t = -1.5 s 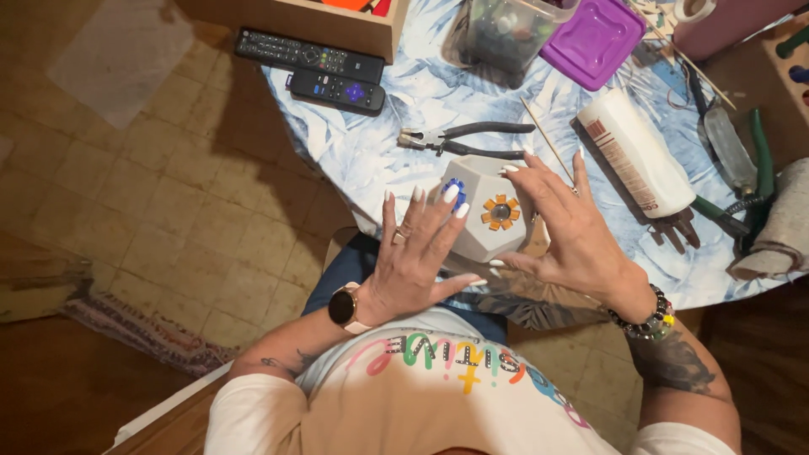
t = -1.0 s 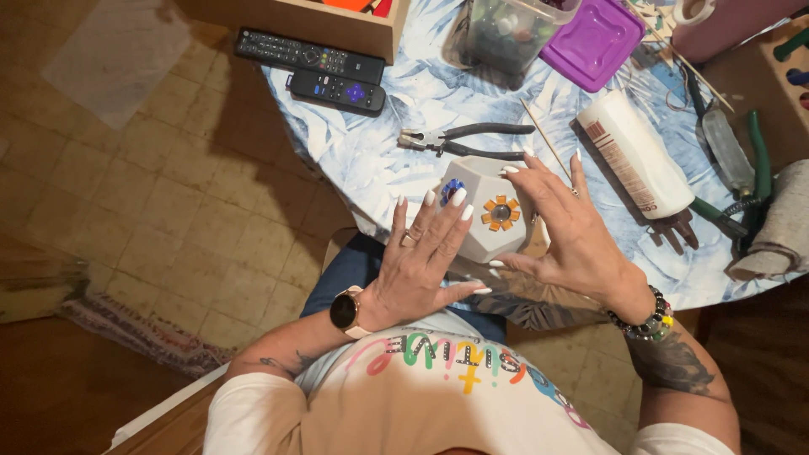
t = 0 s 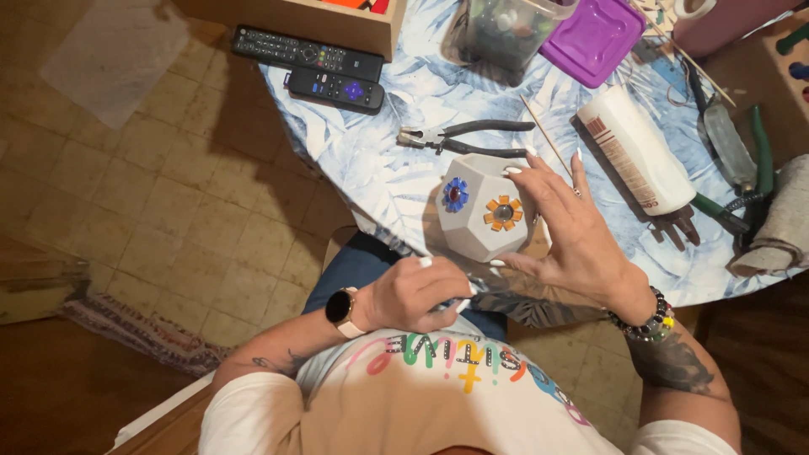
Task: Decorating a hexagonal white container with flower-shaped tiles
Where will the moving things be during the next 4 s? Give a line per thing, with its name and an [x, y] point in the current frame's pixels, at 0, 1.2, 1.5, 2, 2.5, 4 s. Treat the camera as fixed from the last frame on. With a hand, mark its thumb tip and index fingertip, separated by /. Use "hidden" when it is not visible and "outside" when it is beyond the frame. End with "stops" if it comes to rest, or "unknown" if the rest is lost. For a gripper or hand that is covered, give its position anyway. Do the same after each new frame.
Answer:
white faceted container with flower tiles: [485, 207] [487, 207] [486, 212] [479, 222] [475, 222] [500, 222]
left hand: [460, 299]/[467, 290] [463, 300]/[482, 297] [477, 302]/[499, 295] [463, 286]/[489, 244] [452, 290]/[487, 239] [440, 268]/[470, 230]
right hand: [498, 261]/[511, 178] [498, 263]/[514, 179] [511, 277]/[517, 188] [484, 208]/[510, 234] [474, 200]/[511, 232] [621, 233]/[546, 202]

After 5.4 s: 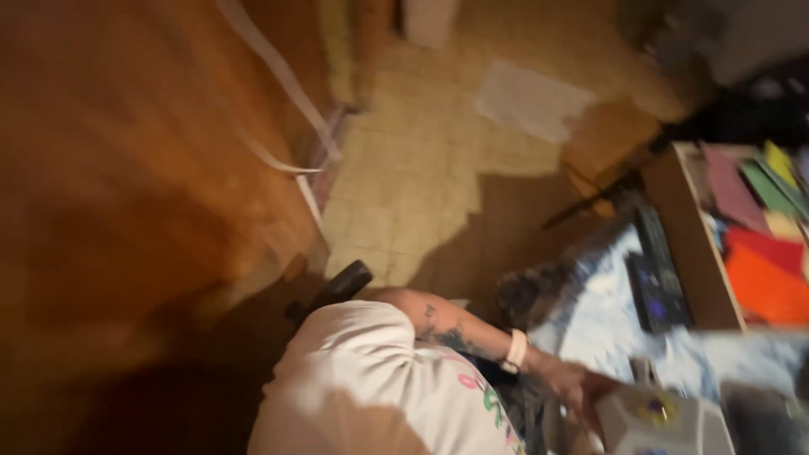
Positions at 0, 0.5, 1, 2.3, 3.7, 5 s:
white faceted container with flower tiles: [662, 425] [646, 362] outside [679, 449] [691, 439] [704, 442]
left hand: [598, 428]/[639, 395] [594, 396]/[628, 369] outside/[650, 446] outside/[675, 426] [641, 366]/[686, 440] [633, 367]/[674, 446]

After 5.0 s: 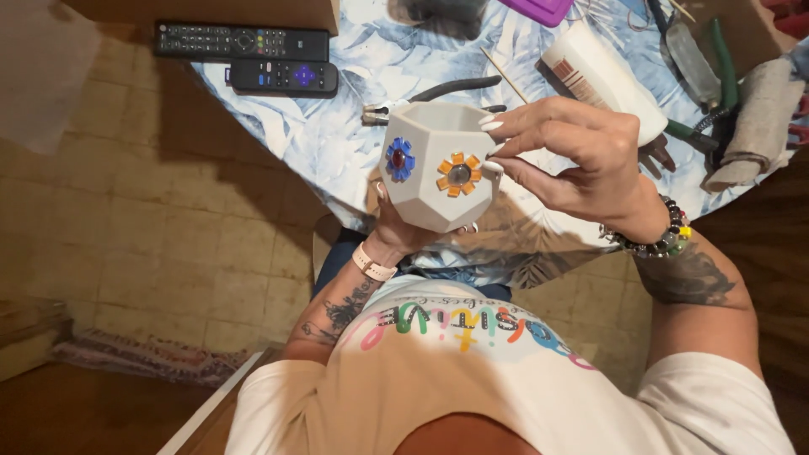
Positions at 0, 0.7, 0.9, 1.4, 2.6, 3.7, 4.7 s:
white faceted container with flower tiles: [440, 166] [436, 165] [436, 165] [433, 164] [431, 161] [448, 168] [506, 146]
left hand: [365, 175]/[449, 159] [366, 181]/[444, 158] [363, 184]/[446, 160] [364, 184]/[444, 161] [365, 177]/[444, 154] [379, 187]/[447, 158] [350, 8]/[343, 24]
right hand: [490, 155]/[501, 158] [483, 149]/[490, 153] [481, 148]/[488, 152] [482, 152]/[487, 150] [464, 218]/[459, 147] [521, 174]/[476, 168] [556, 151]/[528, 147]

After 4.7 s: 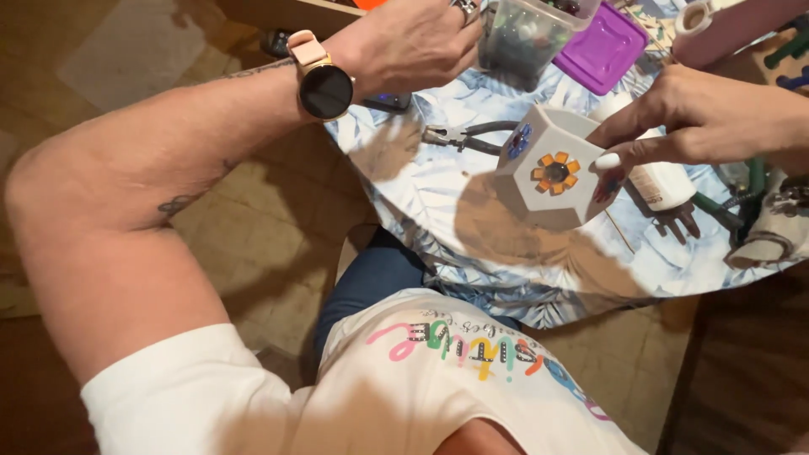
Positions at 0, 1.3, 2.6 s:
white faceted container with flower tiles: [557, 166] [578, 182] [566, 140]
left hand: [453, 33]/[444, 45] [478, 169]/[481, 118] [531, 212]/[530, 196]
right hand: [602, 173]/[576, 171] [627, 193]/[602, 191] [602, 147]/[576, 159]

